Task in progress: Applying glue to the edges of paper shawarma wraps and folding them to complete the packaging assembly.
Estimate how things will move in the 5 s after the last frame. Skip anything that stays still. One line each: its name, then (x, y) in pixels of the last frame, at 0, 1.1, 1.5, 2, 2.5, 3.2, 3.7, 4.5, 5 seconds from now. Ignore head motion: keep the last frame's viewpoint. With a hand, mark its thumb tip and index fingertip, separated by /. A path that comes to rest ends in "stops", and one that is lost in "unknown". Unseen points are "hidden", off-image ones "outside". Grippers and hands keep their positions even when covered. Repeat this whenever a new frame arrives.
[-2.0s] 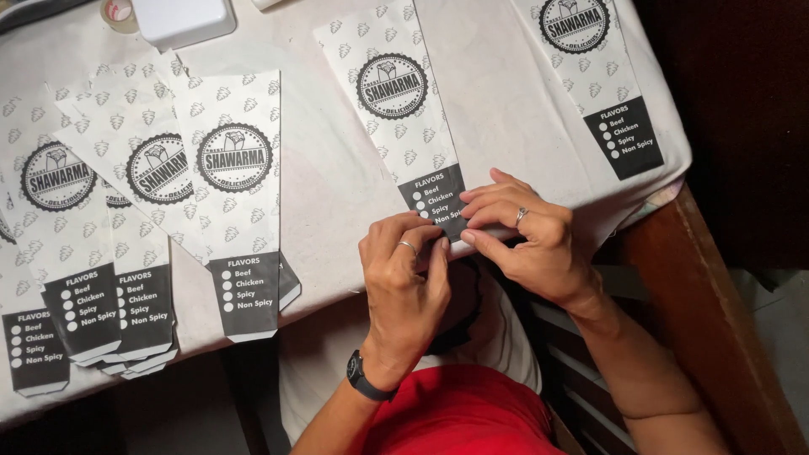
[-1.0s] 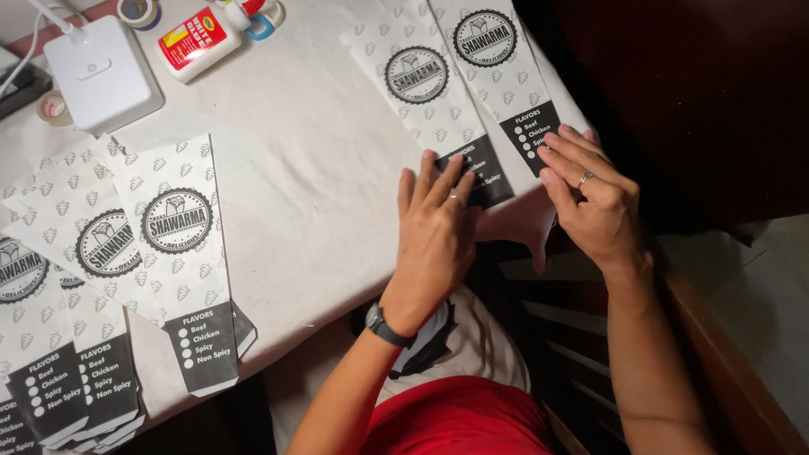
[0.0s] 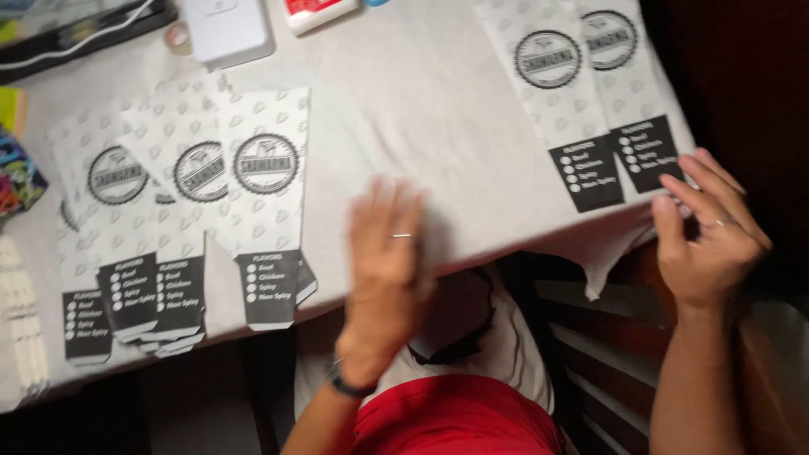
shawarma paper wrap: (267, 193) (385, 132) (389, 138) (392, 140) (394, 138) (499, 104) stops
shawarma paper wrap: (210, 197) (210, 197) (210, 197) (210, 197) (210, 197) (210, 197) (210, 197) (358, 151) (365, 144)
left hand: (412, 243)/(419, 197) (427, 267)/(413, 244) (435, 263)/(425, 251) (429, 250)/(424, 246) (418, 260)/(424, 226) (519, 226)/(528, 185) (340, 253)/(328, 203) (404, 275)/(396, 261) (401, 271)/(395, 261)
right hand: (665, 187)/(664, 177) (427, 264)/(426, 243) (437, 255)/(437, 249) (440, 245)/(449, 244) (475, 230)/(460, 230) (589, 194)/(594, 174) (595, 195)/(595, 185) (420, 272)/(411, 247) (420, 265)/(416, 252)

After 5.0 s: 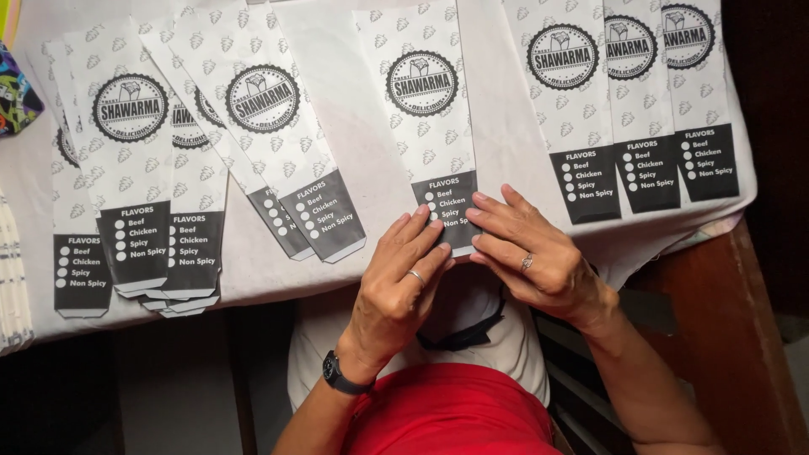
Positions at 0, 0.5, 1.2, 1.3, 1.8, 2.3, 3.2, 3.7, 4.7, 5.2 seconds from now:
shawarma paper wrap: (429, 116) (428, 115) (430, 116) (431, 114) (506, 104) stops
shawarma paper wrap: (277, 131) (277, 131) (277, 131) (277, 131) (277, 131) (277, 131) (399, 123) (404, 123) (414, 118) (449, 113)
left hand: (452, 258)/(448, 248) (453, 244)/(446, 244) (437, 245)/(448, 228) (438, 245)/(454, 221) (514, 236)/(537, 207) (463, 234)/(505, 192) (443, 223)/(437, 195) (435, 264)/(431, 250) (416, 248)/(438, 220) (453, 247)/(473, 216)
right hand: (472, 254)/(472, 240) (468, 238)/(474, 238) (482, 229)/(478, 230) (493, 226)/(489, 225) (590, 211)/(596, 192) (592, 212)/(600, 195) (530, 223)/(530, 220) (453, 260)/(453, 244) (543, 211)/(531, 208) (531, 224)/(531, 214)

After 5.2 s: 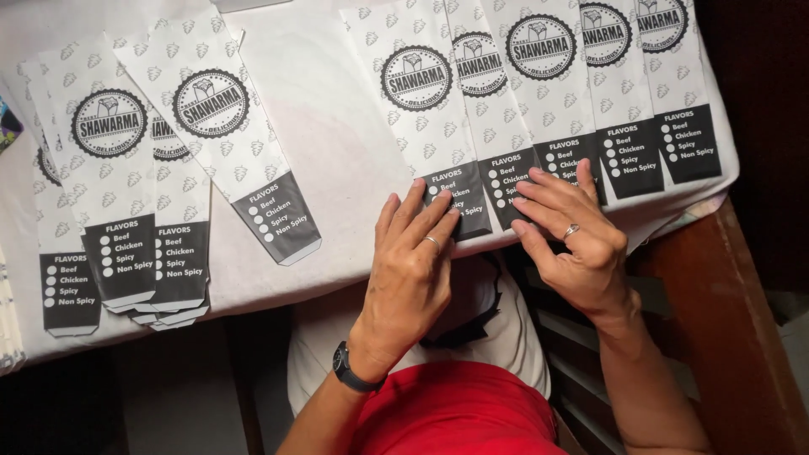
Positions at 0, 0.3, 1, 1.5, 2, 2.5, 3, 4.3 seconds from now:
shawarma paper wrap: (229, 134) (229, 134) (349, 127) (343, 127) (345, 128) (345, 126) (354, 126) (354, 126)
shawarma paper wrap: hidden hidden hidden hidden hidden hidden (198, 161) (298, 141)
left hand: (438, 244)/(456, 212) (387, 249)/(402, 209) (390, 247)/(400, 201) (396, 261)/(389, 247) (384, 251)/(383, 249) (367, 251)/(379, 241) (277, 247)/(233, 214) (324, 279)/(319, 271)
right hand: (514, 216)/(513, 205) (510, 221)/(507, 208) (457, 234)/(449, 221) (418, 260)/(413, 242) (407, 243)/(412, 247) (405, 238)/(404, 243) (408, 242)/(399, 239) (346, 273)/(344, 267)

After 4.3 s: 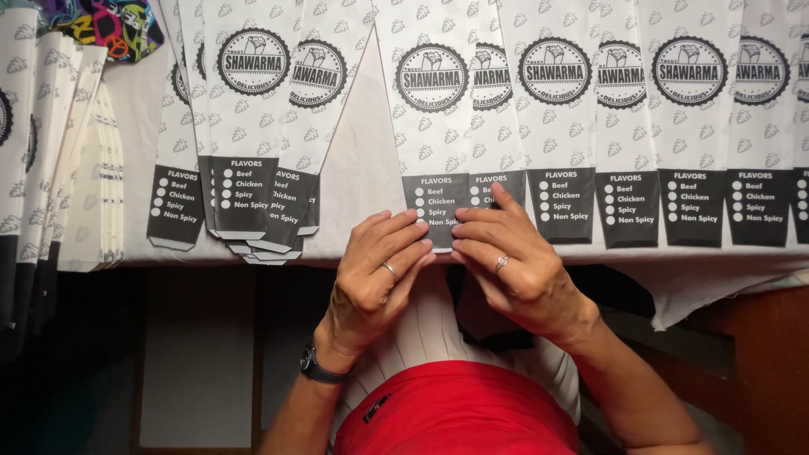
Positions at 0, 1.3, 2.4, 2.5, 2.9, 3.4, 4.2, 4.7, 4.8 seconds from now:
shawarma paper wrap: (249, 97) (244, 102) (364, 107) (362, 106) (358, 112) (362, 112) stops
stack of shawarma paper wraps: (259, 123) (259, 123) (259, 123) (259, 123) (259, 123) (259, 123) (231, 110) (206, 105) (204, 105)
left hand: (430, 254)/(430, 245) (257, 187)/(258, 167) (386, 212)/(388, 186) (377, 219)/(377, 200) (361, 255)/(359, 242) (354, 237)/(356, 233) (273, 174)/(243, 136) (233, 167)/(172, 131) (236, 169)/(162, 125)
right hand: (456, 253)/(457, 247) (449, 242)/(452, 241) (457, 244)/(447, 239) (454, 245)/(443, 237) (382, 252)/(384, 250) (385, 242)/(391, 243) (391, 240)/(390, 245) stops

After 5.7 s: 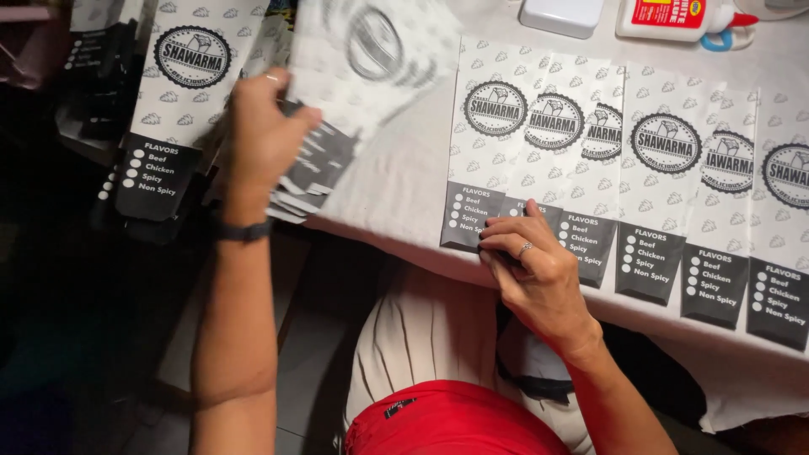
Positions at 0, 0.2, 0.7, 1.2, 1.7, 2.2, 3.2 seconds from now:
stack of shawarma paper wraps: (350, 91) (209, 44) (149, 66) (167, 75) stops
shawarma paper wrap: hidden hidden (144, 62) (391, 83) (429, 115) (420, 116) (422, 120)
left hand: (315, 118)/(311, 101) (193, 81)/(168, 46) (98, 85)/(92, 73) (358, 134)/(353, 113) (401, 177)/(392, 159) (390, 228)/(388, 217) (389, 218)/(388, 220)
right hand: (486, 249)/(484, 249) (485, 248)/(483, 249) (481, 247)/(479, 248) (495, 250)/(467, 239) (489, 250)/(461, 232) (406, 234)/(413, 222) (410, 224)/(412, 230)

